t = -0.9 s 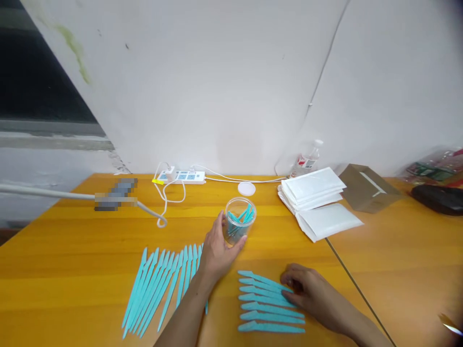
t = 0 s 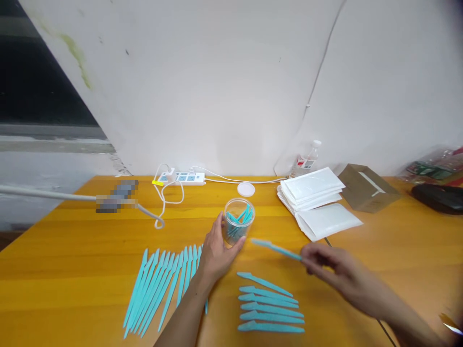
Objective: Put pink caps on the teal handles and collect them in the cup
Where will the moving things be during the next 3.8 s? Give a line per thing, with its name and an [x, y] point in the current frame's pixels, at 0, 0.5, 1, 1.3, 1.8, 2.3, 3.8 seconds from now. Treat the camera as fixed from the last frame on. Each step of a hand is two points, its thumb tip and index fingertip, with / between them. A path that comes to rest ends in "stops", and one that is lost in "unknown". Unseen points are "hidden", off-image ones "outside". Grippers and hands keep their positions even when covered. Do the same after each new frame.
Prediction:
teal handle: [278, 250] [271, 191] hidden hidden hidden hidden hidden
teal handle: [265, 283] [265, 283] [265, 283] [263, 270] [251, 212] hidden hidden
teal handle: [268, 301] [268, 301] [268, 301] [268, 301] [268, 301] [268, 301] [269, 291]
right hand: [304, 260]/[305, 268] [274, 181]/[270, 187] [270, 259]/[267, 252] [283, 274]/[282, 283] [254, 201]/[255, 205] [295, 302]/[294, 306] [289, 296]/[288, 302]

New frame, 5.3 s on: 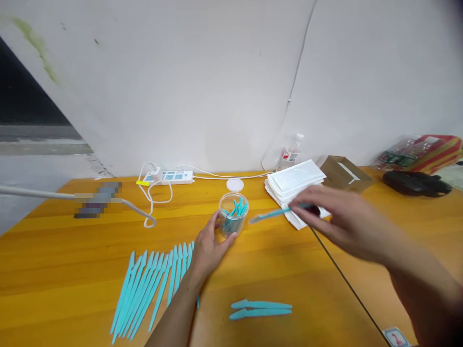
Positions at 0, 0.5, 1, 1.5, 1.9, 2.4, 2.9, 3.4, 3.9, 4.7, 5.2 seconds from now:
clear plastic cup: [233, 215] [233, 216] [234, 217] [232, 216] [233, 216] [234, 217] [234, 216] [234, 216] [228, 215] [229, 219] [220, 224]
teal handle: [276, 213] [236, 192] hidden hidden hidden hidden hidden hidden hidden hidden hidden
teal handle: [261, 305] [261, 305] [261, 305] [271, 198] hidden hidden hidden hidden hidden hidden hidden
teal handle: [260, 312] [260, 312] [260, 312] [260, 312] [260, 312] [257, 304] [242, 202] hidden hidden hidden hidden
teal handle: [198, 302] [198, 302] [198, 302] [198, 302] [198, 302] [198, 302] [198, 302] [232, 267] hidden hidden hidden
teal handle: hidden hidden hidden hidden hidden hidden [192, 292] [192, 292] [192, 292] [199, 230] hidden
left hand: [233, 235]/[220, 213] [234, 235]/[221, 213] [233, 235]/[221, 213] [234, 235]/[222, 213] [234, 236]/[222, 213] [231, 234]/[219, 212] [192, 275]/[203, 276] [211, 271]/[215, 274] [218, 215]/[222, 201] [194, 242]/[187, 213] [209, 220]/[216, 204]
right hand: [288, 218]/[283, 219] [240, 183]/[241, 188] [275, 305]/[271, 298] [281, 203]/[276, 203] [240, 226]/[237, 206] [282, 306]/[284, 319] [241, 201]/[239, 193] [233, 238]/[253, 210] [220, 230]/[234, 204] [219, 231]/[231, 210] [214, 241]/[226, 211]

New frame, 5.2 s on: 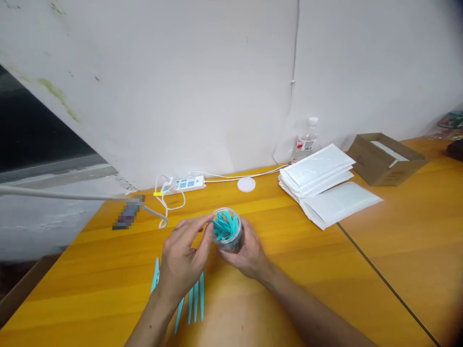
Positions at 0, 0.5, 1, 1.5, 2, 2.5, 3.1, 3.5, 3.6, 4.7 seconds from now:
teal handle: [202, 295] [201, 278] [201, 246] hidden hidden hidden hidden hidden hidden hidden
teal handle: [196, 300] [196, 300] [196, 300] [196, 300] [195, 263] [207, 224] hidden hidden hidden hidden
teal handle: [190, 305] [190, 305] [190, 305] [190, 305] [190, 305] [191, 287] [192, 274] [192, 256] [186, 251] hidden
teal handle: [179, 314] [179, 314] [179, 314] [179, 314] [179, 314] [179, 314] [179, 314] [179, 314] [179, 314] [192, 280]
left hand: [209, 231]/[213, 215] [199, 293]/[195, 309] [178, 280]/[179, 270] [198, 246]/[199, 236] [187, 286]/[189, 288] [215, 225]/[211, 219] [188, 294]/[187, 295] [186, 283]/[186, 280] [179, 279]/[177, 272] [183, 300]/[184, 305]

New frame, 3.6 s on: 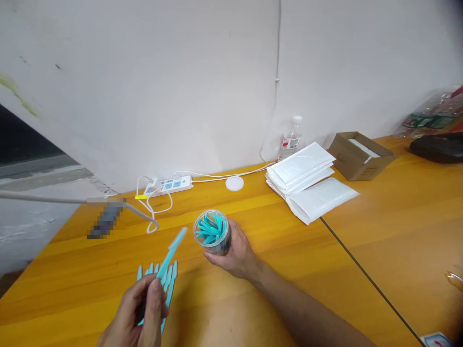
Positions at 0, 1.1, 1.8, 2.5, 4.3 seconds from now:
teal handle: [156, 281] [156, 281] [156, 281] [156, 281] [185, 251]
left hand: [161, 289]/[160, 281] [168, 310]/[170, 315] [192, 236]/[192, 220] [161, 309]/[163, 319] [165, 279]/[166, 262]

